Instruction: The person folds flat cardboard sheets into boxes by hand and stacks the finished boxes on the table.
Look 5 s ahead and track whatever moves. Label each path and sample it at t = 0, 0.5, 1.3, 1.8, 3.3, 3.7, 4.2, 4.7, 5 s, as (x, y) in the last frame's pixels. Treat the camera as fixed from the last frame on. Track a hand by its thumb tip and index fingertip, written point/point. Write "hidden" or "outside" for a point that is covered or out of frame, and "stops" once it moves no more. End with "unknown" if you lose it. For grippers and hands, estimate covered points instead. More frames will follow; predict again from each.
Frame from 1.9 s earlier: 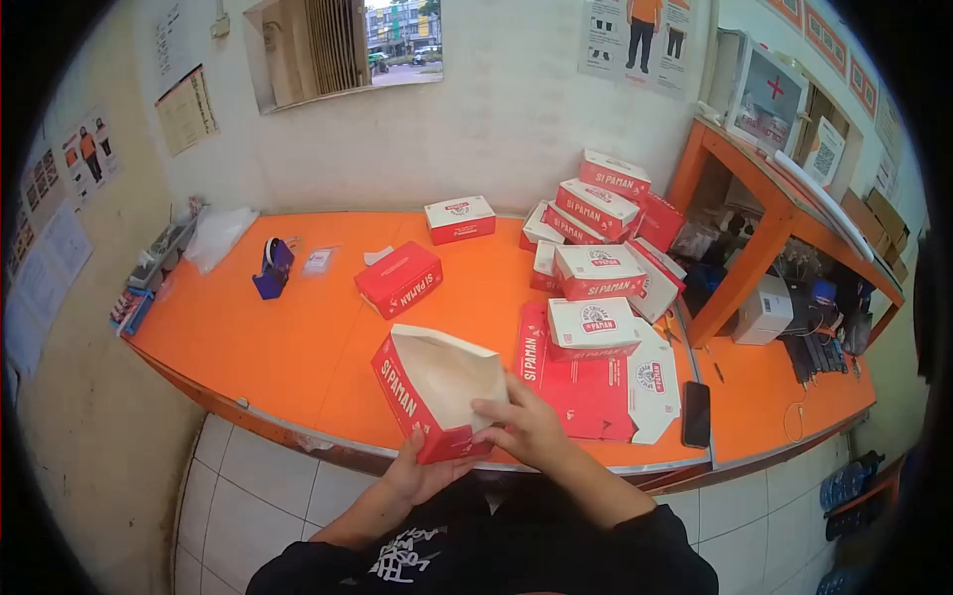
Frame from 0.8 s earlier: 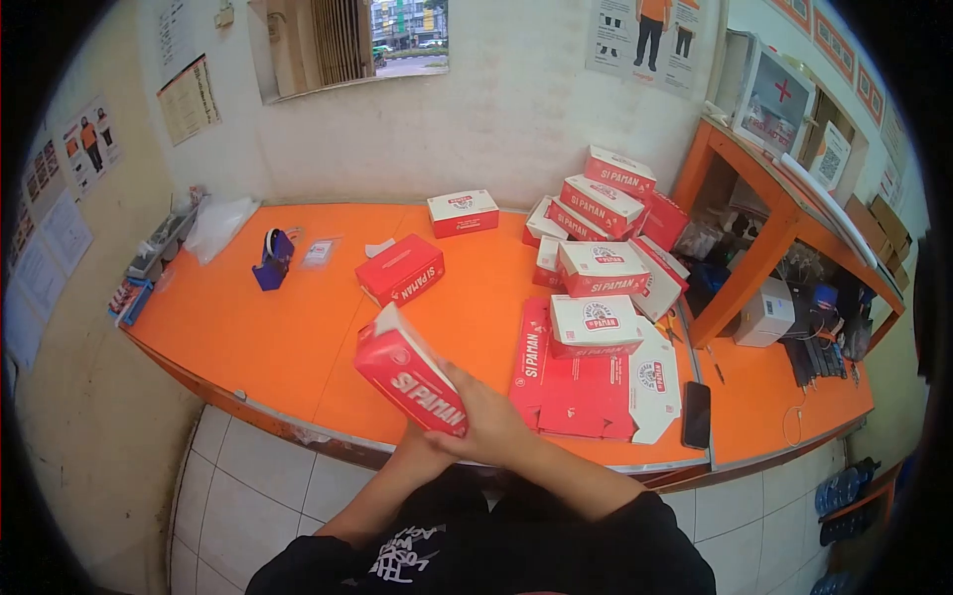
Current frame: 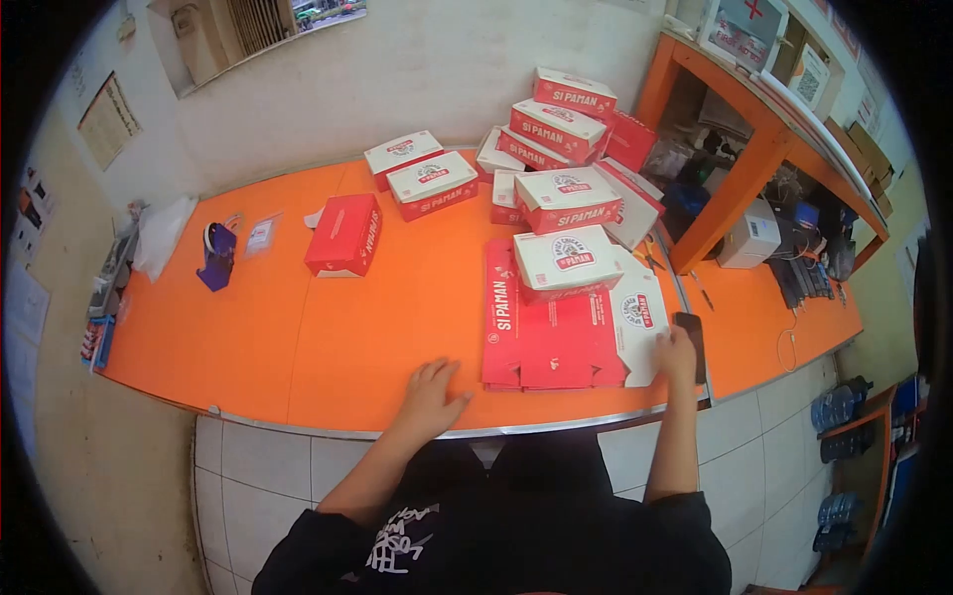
red and white cardboard box: (566, 262) (566, 262) (377, 291) (356, 279) (458, 141) stops
stack of flat red and white box sheets: (566, 327) (519, 330) (443, 367) (439, 351) stops
bunch of flat red and white box sheets: hidden hidden hidden hidden (447, 337) (440, 325) (429, 315) (430, 321) (433, 326)
left hand: (466, 394)/(452, 361) (440, 369)/(413, 344) (372, 401)/(344, 378) (376, 386)/(348, 363) (351, 363)/(349, 359) (327, 363)/(322, 353) (322, 360)/(321, 348) (311, 363)/(284, 324) (313, 361)/(296, 334)
right hand: (659, 337)/(676, 326) (591, 342)/(615, 336) (414, 341)/(396, 291) (386, 323)/(359, 312) (536, 307)/(544, 301) (547, 299)/(547, 278) (562, 329)/(562, 324) (590, 310)/(587, 269) (575, 317)/(567, 295)

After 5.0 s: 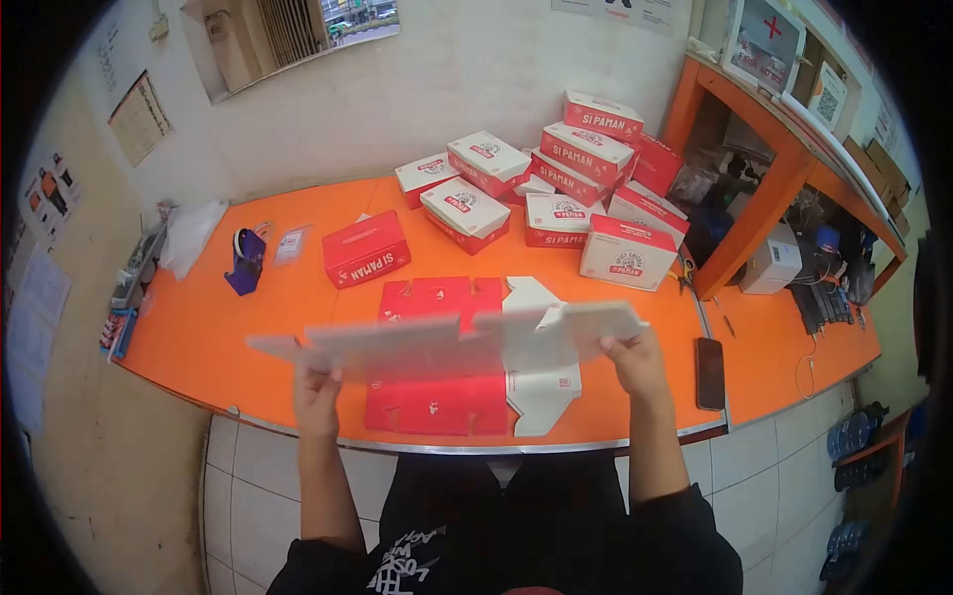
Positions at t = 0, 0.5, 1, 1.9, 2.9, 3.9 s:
bunch of flat red and white box sheets: (462, 342) (460, 338) (471, 346) (492, 363) (413, 355) (496, 419)
left hand: (340, 370)/(324, 342) (360, 357)/(345, 338) (382, 370)/(371, 350) (414, 372)/(409, 339) (389, 403)/(434, 375) (418, 492)/(427, 474)
right hand: (599, 339)/(593, 318) (553, 367)/(550, 353) (578, 348)/(574, 331) (542, 390)/(541, 383) (549, 398)/(533, 368) (538, 344)/(532, 319)

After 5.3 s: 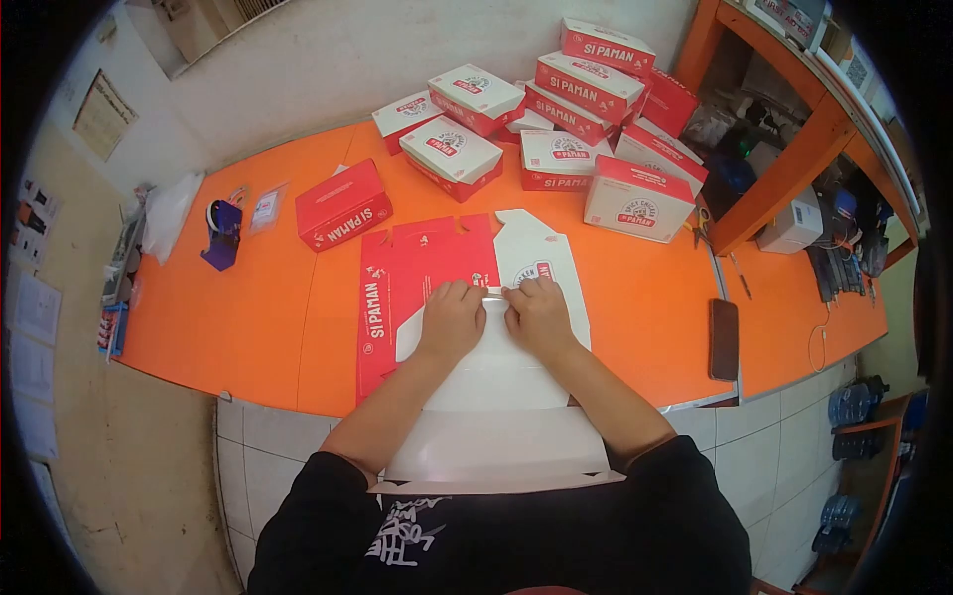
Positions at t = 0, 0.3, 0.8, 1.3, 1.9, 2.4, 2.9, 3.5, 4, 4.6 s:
bunch of flat red and white box sheets: (491, 390) (493, 386) (496, 384) (498, 383) (497, 390) (512, 402) (593, 284) (528, 347) (525, 357) (499, 370)
left hand: (479, 304)/(481, 296) (481, 306)/(483, 297) (463, 300)/(462, 273) (463, 303)/(471, 284) (470, 315)/(475, 311) (479, 295)/(473, 295) (288, 329)/(295, 278) (379, 412)/(391, 296) (414, 397)/(423, 325) (390, 318)/(406, 284)
right hand: (514, 306)/(506, 293) (512, 299)/(511, 292) (530, 427)/(520, 420) (539, 294)/(533, 280) (545, 316)/(534, 312) (646, 444)/(637, 432) (693, 502)/(667, 404) (624, 360)/(619, 341) (598, 378)/(599, 350) (581, 414)/(573, 394)

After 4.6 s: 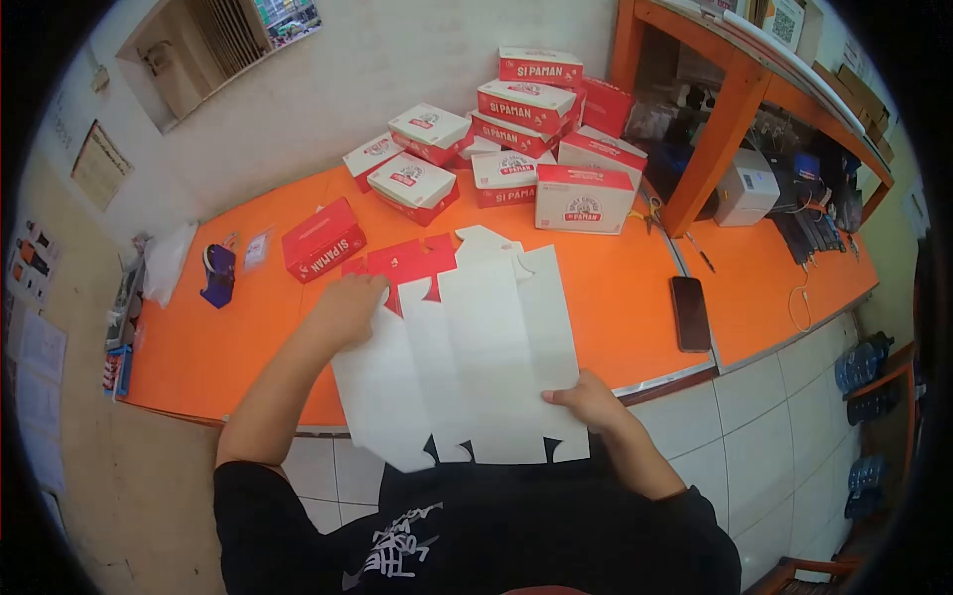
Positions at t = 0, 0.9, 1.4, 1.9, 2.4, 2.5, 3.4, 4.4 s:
bunch of flat red and white box sheets: (462, 360) (459, 382) (463, 382) (462, 375) (447, 416) (447, 417) (445, 419) (428, 361)
left hand: (364, 325)/(375, 294) (400, 362)/(388, 341) (425, 337)/(419, 330) (449, 332)/(433, 308) (469, 369)/(472, 357) (476, 382)/(477, 373) (483, 393)/(485, 385) (475, 442)/(478, 400)
right hand: (543, 393)/(536, 377) (543, 397)/(538, 381) (542, 401)/(537, 383) (538, 399)/(530, 373) (551, 398)/(551, 382) (550, 362)/(551, 329) (540, 390)/(532, 357) (509, 386)/(501, 385)

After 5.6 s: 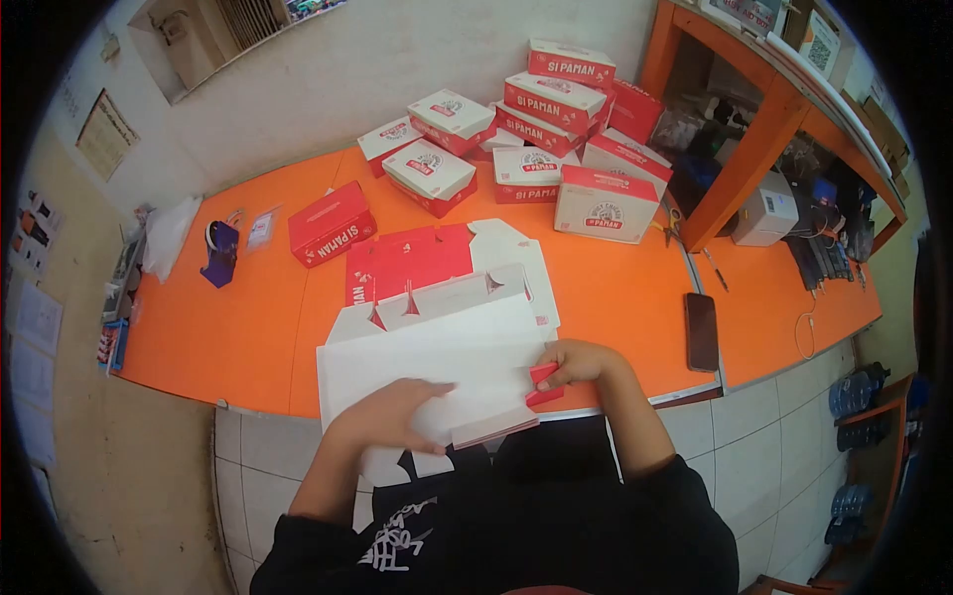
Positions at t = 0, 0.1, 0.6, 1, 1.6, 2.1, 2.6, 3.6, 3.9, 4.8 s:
bunch of flat red and white box sheets: (432, 364) (434, 361) (444, 349) (460, 354) (434, 368) (329, 320) (380, 330) (403, 283) stops
red and white folding box sheet: hidden hidden hidden hidden hidden hidden hidden (379, 266) (257, 320) (327, 345)
left hand: (440, 444)/(452, 388) (439, 453)/(445, 399) (438, 414)/(438, 408) (405, 468)/(409, 419) (391, 419)/(383, 410) (328, 366)/(337, 361) (417, 331)/(403, 320) (359, 265)/(371, 263) (218, 334)/(245, 293) (409, 367)/(392, 330)
right hand: (538, 393)/(544, 388) (538, 391)/(545, 388) (535, 393)/(537, 385) (540, 390)/(541, 385) (548, 381)/(542, 373) (573, 315)/(558, 319) (571, 317)/(557, 321) (572, 314)/(559, 316) (401, 442)/(373, 410) (437, 412)/(426, 385)

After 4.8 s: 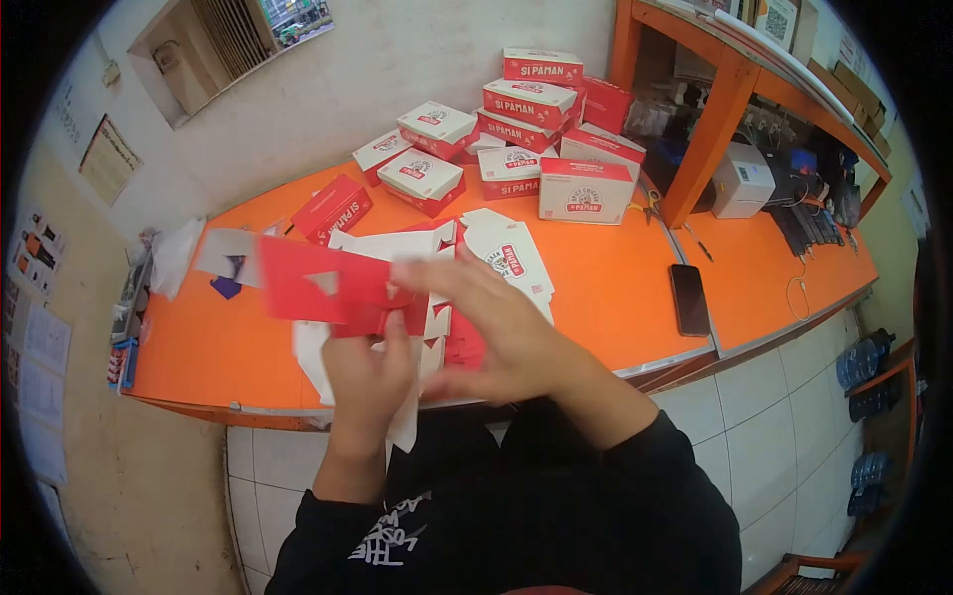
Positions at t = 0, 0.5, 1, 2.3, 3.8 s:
red and white folding box sheet: (340, 295) (366, 319) (411, 274) (445, 317) (360, 368)
left hand: (409, 316)/(393, 286) (418, 328)/(415, 302) (464, 362)/(466, 339) (313, 323)/(359, 287) (411, 340)/(403, 311)
right hand: (433, 346)/(422, 315) (414, 342)/(416, 330) (436, 312)/(449, 245) (445, 423)/(435, 420) (431, 339)/(427, 334)

